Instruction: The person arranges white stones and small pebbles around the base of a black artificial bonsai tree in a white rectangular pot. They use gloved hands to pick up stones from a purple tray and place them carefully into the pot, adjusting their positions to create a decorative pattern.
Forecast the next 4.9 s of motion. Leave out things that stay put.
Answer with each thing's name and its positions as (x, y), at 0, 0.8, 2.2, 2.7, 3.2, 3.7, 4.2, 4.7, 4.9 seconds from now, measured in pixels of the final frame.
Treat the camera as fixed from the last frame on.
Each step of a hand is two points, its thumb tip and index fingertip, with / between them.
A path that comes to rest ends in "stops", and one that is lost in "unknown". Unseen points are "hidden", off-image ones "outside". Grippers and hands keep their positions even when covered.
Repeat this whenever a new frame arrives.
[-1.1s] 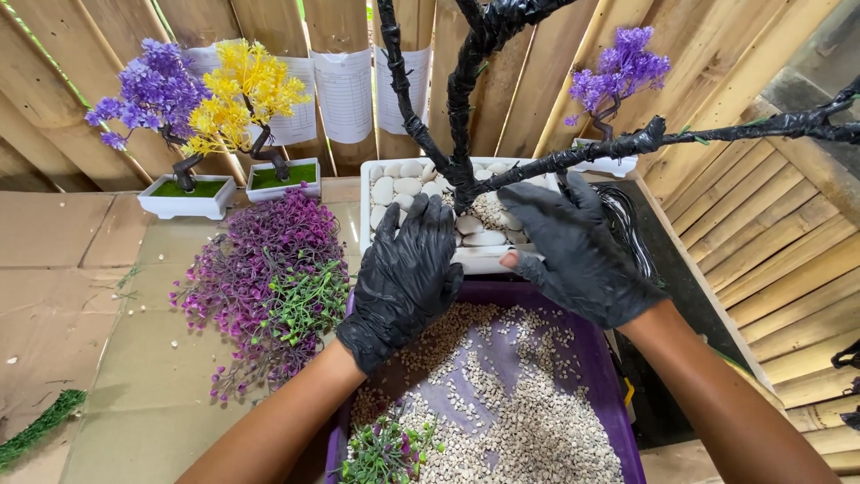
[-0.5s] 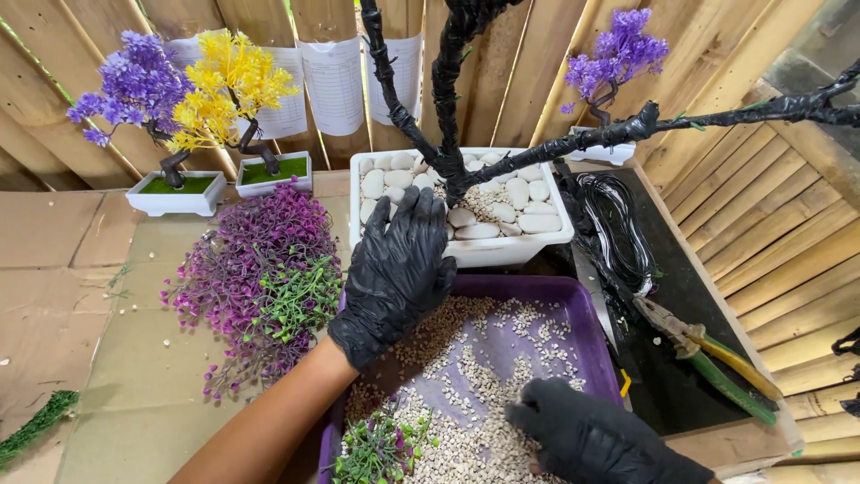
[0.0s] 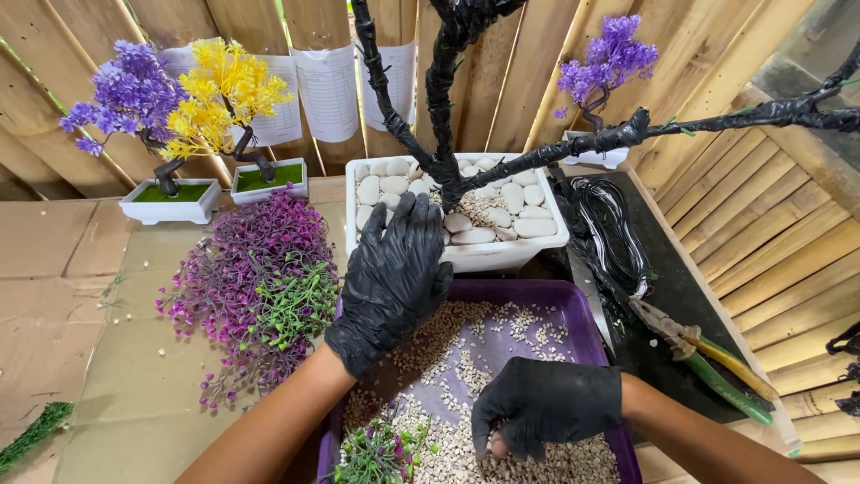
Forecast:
handful of small beige pebbles: (503, 450) (494, 327) hidden hidden hidden hidden hidden hidden hidden
left hand: (445, 264)/(439, 210) (456, 278)/(446, 213) (451, 242)/(397, 176) (463, 248)/(430, 176) (473, 246)/(446, 178) (468, 243)/(447, 172) (465, 246)/(453, 171) (460, 255)/(444, 190) (462, 261)/(442, 197)
right hand: (486, 448)/(491, 452) (515, 297)/(477, 313) (528, 88)/(443, 109) (588, 129)/(539, 125) (478, 242)/(470, 201) (456, 238)/(459, 189) (449, 247)/(453, 183) (446, 262)/(450, 207) (449, 261)/(448, 202)

